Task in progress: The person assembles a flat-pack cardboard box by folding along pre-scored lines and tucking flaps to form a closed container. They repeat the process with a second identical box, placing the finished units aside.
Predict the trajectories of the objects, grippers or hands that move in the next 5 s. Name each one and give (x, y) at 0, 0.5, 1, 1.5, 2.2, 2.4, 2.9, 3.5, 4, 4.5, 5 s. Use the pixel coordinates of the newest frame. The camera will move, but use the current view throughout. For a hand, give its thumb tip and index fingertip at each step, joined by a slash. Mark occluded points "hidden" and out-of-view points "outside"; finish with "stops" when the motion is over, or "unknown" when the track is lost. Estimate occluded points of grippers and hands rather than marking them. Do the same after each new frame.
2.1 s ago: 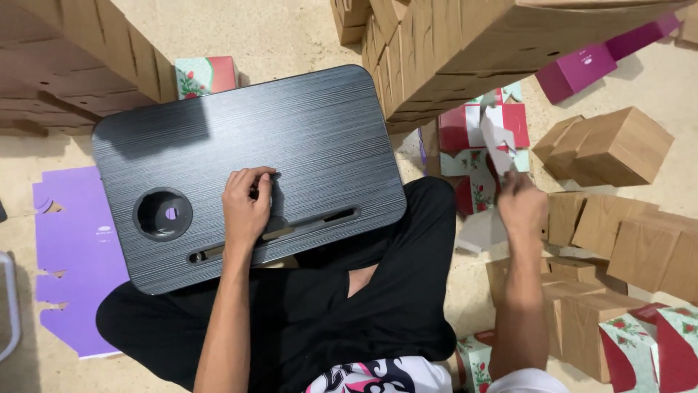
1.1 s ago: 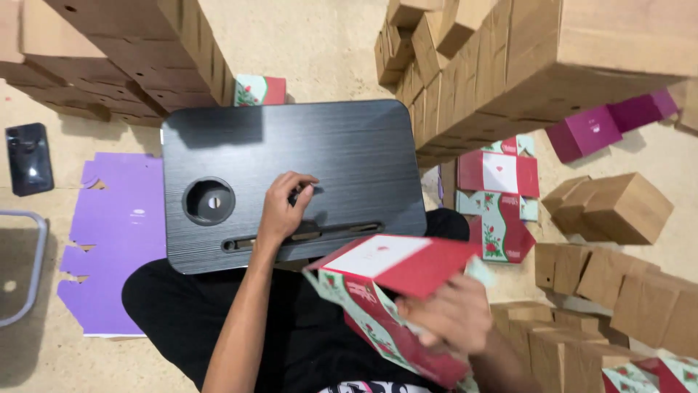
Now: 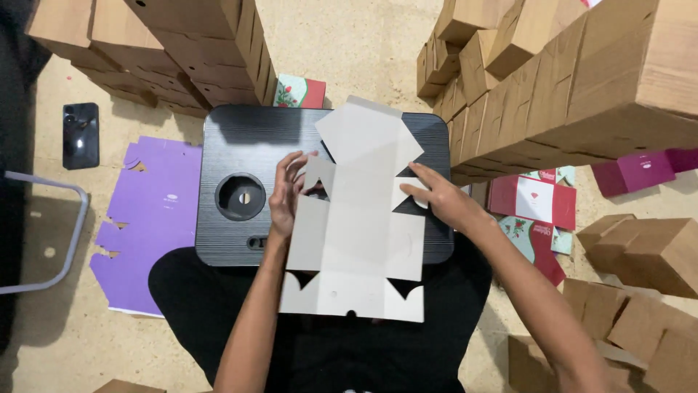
red and mint floral cardboard box blank with white inside: (358, 213) (367, 209) (354, 219) (354, 217) (353, 223) (354, 223) (355, 227) (350, 229) (359, 226) (360, 223) (357, 220)
left hand: (276, 184)/(298, 155) (292, 184)/(295, 155) (333, 178)/(313, 141) (362, 156)/(345, 117) (361, 158)/(350, 117) (357, 157)/(344, 123) (342, 152)/(336, 127) (332, 149)/(331, 130) (335, 152)/(329, 124) (356, 159)/(353, 131) (384, 163)/(377, 138)
right hand: (429, 191)/(402, 189) (421, 176)/(401, 171) (365, 210)/(378, 178) (367, 211)/(378, 179) (367, 215)/(370, 184) (367, 216)/(370, 185) (371, 187)/(378, 174) (328, 144)/(339, 117) (385, 142)/(387, 131) (418, 145)/(412, 135) (406, 148)/(408, 139)

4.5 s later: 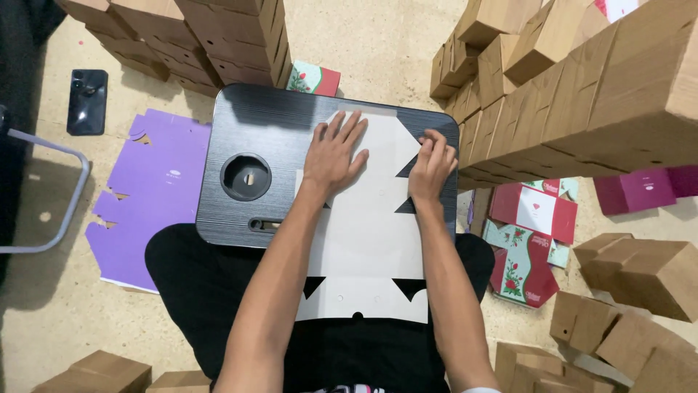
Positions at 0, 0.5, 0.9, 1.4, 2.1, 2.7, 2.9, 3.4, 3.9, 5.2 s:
left hand: (368, 151)/(367, 123) (395, 158)/(389, 132) (388, 153)/(393, 136) (373, 141)/(377, 124) (382, 145)/(382, 136) (379, 145)/(383, 132) (363, 137)/(364, 127) (318, 128)/(312, 114) (339, 137)/(344, 124) (349, 174)/(335, 144)
right hand: (431, 142)/(426, 132) (418, 145)/(421, 136) (424, 142)/(421, 134) (386, 173)/(385, 154) (378, 132)/(386, 120) (349, 192)/(373, 164) (339, 193)/(356, 166) (335, 183)/(342, 153) (336, 190)/(346, 153) (359, 163)/(379, 129)

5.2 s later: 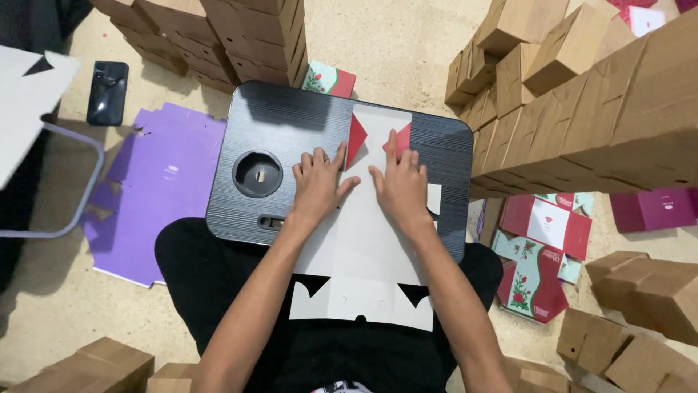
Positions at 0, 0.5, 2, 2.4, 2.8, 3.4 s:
red and mint floral cardboard box blank with white inside: (369, 214) (378, 203) (371, 221) stops
left hand: (358, 178)/(346, 148) (348, 145)/(336, 138) (348, 200)/(352, 138) (371, 207)/(360, 143) (361, 214)/(347, 147) (350, 220)/(365, 167)
right hand: (368, 169)/(391, 135) (417, 155)/(424, 158) (338, 197)/(359, 162) (370, 195)/(388, 160) (412, 192)/(421, 162) (437, 199)/(435, 163)

